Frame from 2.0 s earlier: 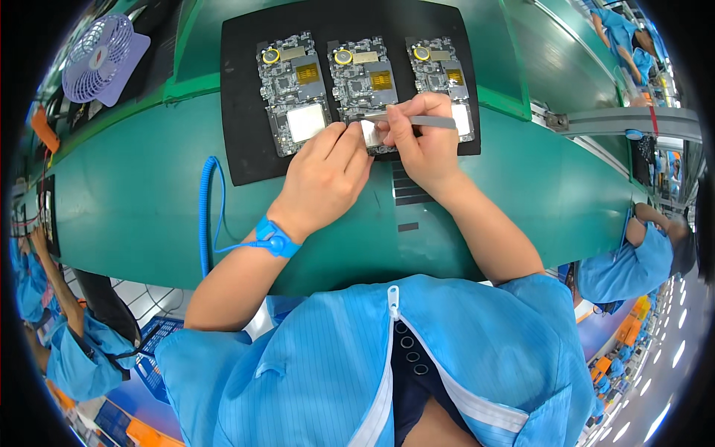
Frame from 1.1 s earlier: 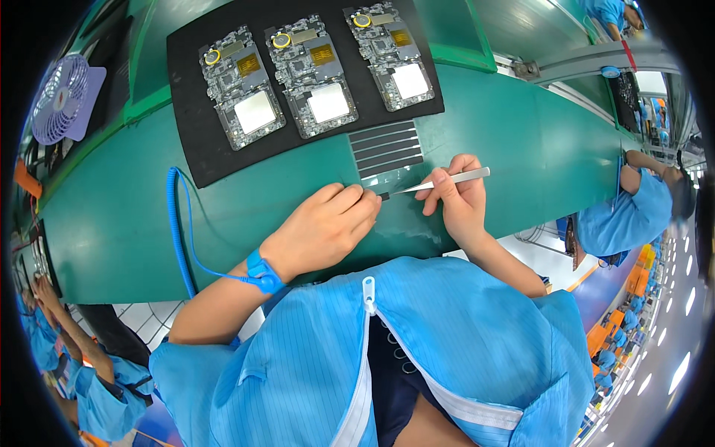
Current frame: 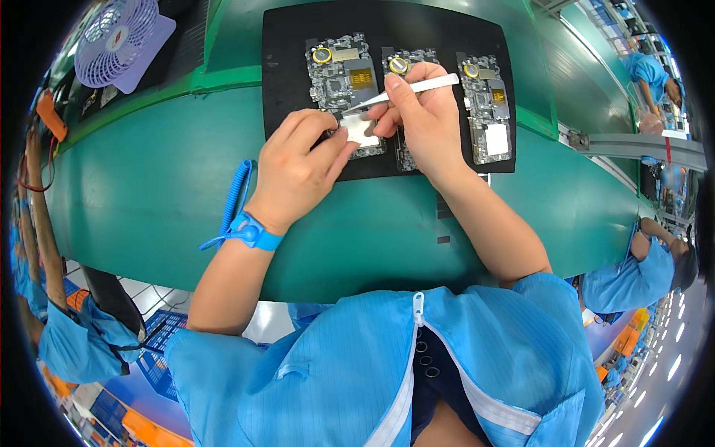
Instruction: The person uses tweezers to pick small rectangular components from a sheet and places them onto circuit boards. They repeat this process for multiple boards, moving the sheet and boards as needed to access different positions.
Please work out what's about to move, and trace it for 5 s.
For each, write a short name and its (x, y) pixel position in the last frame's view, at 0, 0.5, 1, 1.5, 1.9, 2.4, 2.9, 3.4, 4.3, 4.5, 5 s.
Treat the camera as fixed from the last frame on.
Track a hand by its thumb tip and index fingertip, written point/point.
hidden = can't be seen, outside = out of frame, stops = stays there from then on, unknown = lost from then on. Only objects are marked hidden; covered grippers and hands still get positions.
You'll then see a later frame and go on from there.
metal tweezers: (402, 92) (403, 96) (401, 98) (402, 98) (404, 107) (393, 114) (394, 119) (536, 137) (507, 152) (506, 154) (556, 149)
left hand: (345, 146)/(344, 133) (345, 147)/(340, 131) (345, 148)/(341, 132) (345, 146)/(339, 121) (346, 146)/(343, 121) (339, 148)/(322, 139) (339, 144)/(332, 115) (382, 166)/(398, 139) (460, 177)/(477, 142) (461, 175)/(477, 141) (247, 138)/(235, 126)
right hand: (394, 77)/(405, 78) (392, 81)/(403, 85) (390, 85)/(402, 90) (390, 87)/(403, 91) (388, 94)/(402, 97) (369, 109)/(382, 108) (367, 114)/(386, 109) (535, 124)/(538, 130) (494, 138)/(506, 142) (492, 139)/(505, 145) (543, 150)/(531, 145)

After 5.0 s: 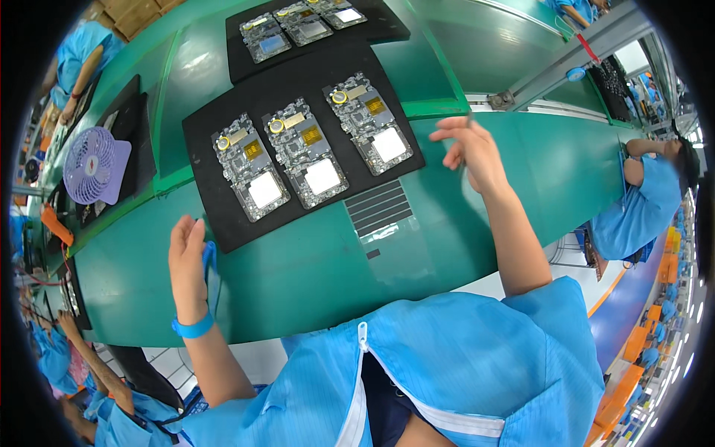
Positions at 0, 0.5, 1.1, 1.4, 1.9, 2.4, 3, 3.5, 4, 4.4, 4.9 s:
metal tweezers: (469, 121) hidden hidden hidden (435, 231) (424, 233) (437, 199) (395, 120) (393, 121) (392, 122) (399, 131)
black tray with three circuit boards: (304, 148) (406, 173) (561, 182) (559, 170) stops
black tray with three circuit boards: (309, 30) (309, 30) (316, 21) (315, 41) (316, 170) stops
left hand: (199, 219)/(193, 212) (308, 201)/(293, 224) (290, 60)/(287, 62) (286, 86)/(282, 83) (343, 283)/(347, 263) (371, 294)/(375, 261) (371, 291)/(372, 258) (371, 203)/(366, 175) stops
right hand: (455, 129)/(444, 130) (510, 191)/(501, 192) (612, 220)/(607, 226) (616, 174)/(602, 170) (419, 229)/(427, 228) (408, 230)/(416, 230) (435, 184)/(435, 186) (382, 110)/(386, 114) (379, 113)/(386, 117) (379, 114)/(386, 118) (385, 123)/(393, 124)

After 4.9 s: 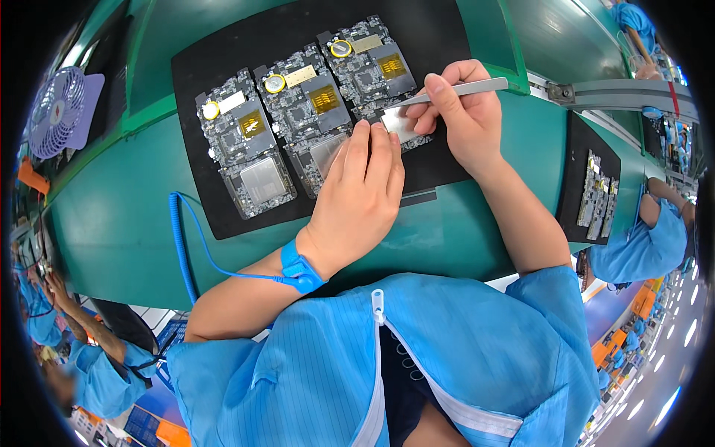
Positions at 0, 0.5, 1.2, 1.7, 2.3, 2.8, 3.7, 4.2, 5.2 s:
metal tweezers: (447, 93) (435, 125) (439, 227) (436, 225) (380, 108) (382, 112) (391, 136) (376, 153) (533, 223)
clear sheet with black adhesive strips: (413, 215) (413, 215) (413, 215) (413, 215) hidden hidden hidden hidden (399, 232)
left hand: (386, 173)/(390, 139) (386, 172)/(389, 140) (365, 275)/(379, 250) unknown
right hand: (432, 78)/(438, 81) (401, 116)/(420, 111) (423, 221)/(434, 219) (422, 218)/(432, 215) (368, 93)/(382, 88) (363, 101)/(379, 95) (365, 127)/(385, 121) (343, 154)/(357, 143) (538, 208)/(539, 196)

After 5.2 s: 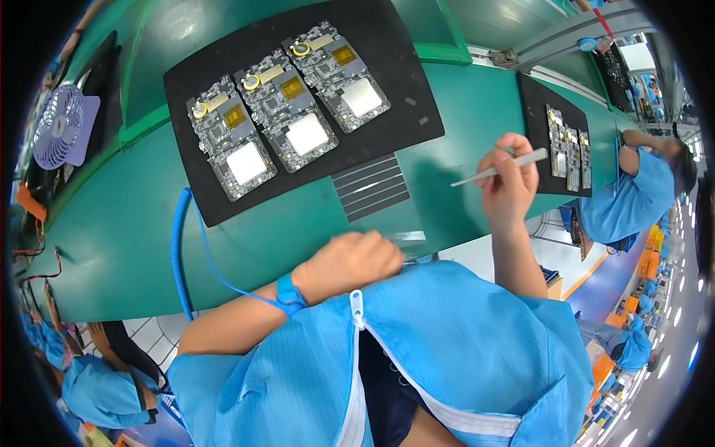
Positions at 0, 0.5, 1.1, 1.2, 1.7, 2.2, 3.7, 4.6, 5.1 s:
metal tweezers: (500, 169) (501, 184) (501, 198) (492, 201) (439, 217) (376, 237) (437, 146) (435, 143) (280, 125)
clear sheet with black adhesive strips: (377, 203) (252, 272) (465, 226) (465, 231) (379, 202) (358, 206) (368, 207) stops
left hand: (383, 248)/(387, 241) (265, 303)/(268, 264) (307, 179)/(310, 172) (307, 174)/(310, 167) (301, 184)/(309, 172) (309, 206)/(320, 185) (377, 235)/(391, 191) (380, 236)/(391, 191) (260, 205)/(251, 181)
right hand: (501, 152)/(499, 142) (395, 296)/(395, 215) (476, 210)/(469, 204) (468, 206)/(460, 208) (407, 207)/(426, 164) (371, 245)/(370, 192) (416, 143)/(421, 148) (425, 132)/(429, 137) (261, 124)/(279, 117)

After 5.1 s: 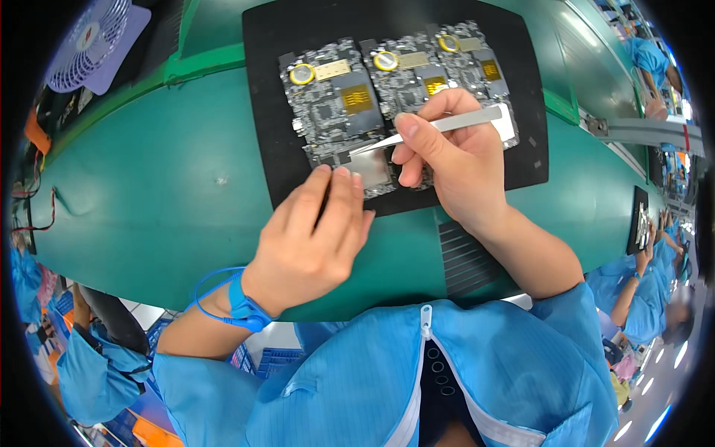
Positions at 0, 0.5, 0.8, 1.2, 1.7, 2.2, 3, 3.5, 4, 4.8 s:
metal tweezers: (427, 130) (413, 136) (415, 133) (415, 134) (440, 134) (420, 158) (604, 140) (596, 194) (584, 197) (555, 204)
black tray with three circuit boards: (400, 106) (400, 106) (400, 106) (400, 106) (400, 106) (400, 106) (400, 106) (472, 153) (580, 205) (609, 212)
black tray with three circuit boards: hidden hidden outside outside outside outside outside outside outside (444, 57)
left hand: (350, 212)/(354, 182) (349, 217)/(353, 188) (350, 217)/(356, 187) (347, 212)/(351, 185) (351, 218)/(353, 180) (350, 213)/(356, 176) (247, 171)/(241, 143) (385, 164)/(367, 179) (503, 63)/(503, 46) (298, 171)/(320, 150)
right hand: (408, 120)/(423, 117) (392, 128)/(417, 126) (394, 127)/(418, 125) (390, 127)/(415, 124) (415, 128)/(443, 122) (381, 159)/(409, 151) (588, 124)/(574, 111) (579, 192)/(573, 185) (612, 265)/(609, 264) (571, 186)/(548, 198)

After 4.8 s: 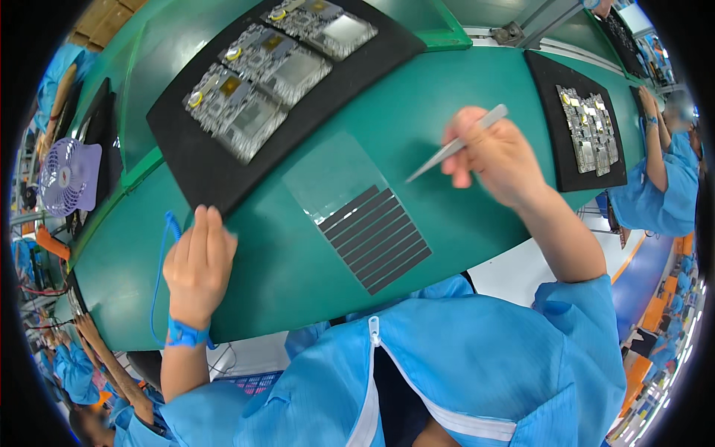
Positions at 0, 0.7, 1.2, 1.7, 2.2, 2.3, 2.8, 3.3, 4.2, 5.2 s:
metal tweezers: (458, 143) (435, 154) (432, 152) (402, 62) (372, 43) (372, 43) (368, 43) (369, 42) (376, 64) (425, 163)
black tray with three circuit boards: (274, 84) (273, 124) stops
left hand: (211, 225)/(210, 206) (369, 245)/(370, 207) (369, 245)/(367, 205) (367, 198)/(362, 154) (353, 150)/(342, 104) (354, 149)/(342, 103) (354, 148)/(342, 103) (352, 145)/(344, 104) (353, 149)/(341, 104) (365, 261)/(364, 232)
right hand: (461, 112)/(451, 142) (407, 156)/(421, 158) (407, 156)/(419, 156) (394, 47)/(399, 47) (358, 32)/(369, 35) (358, 31)/(370, 35) (357, 32)/(370, 35) (356, 33)/(369, 36) (349, 70)/(364, 54) (409, 159)/(425, 150)

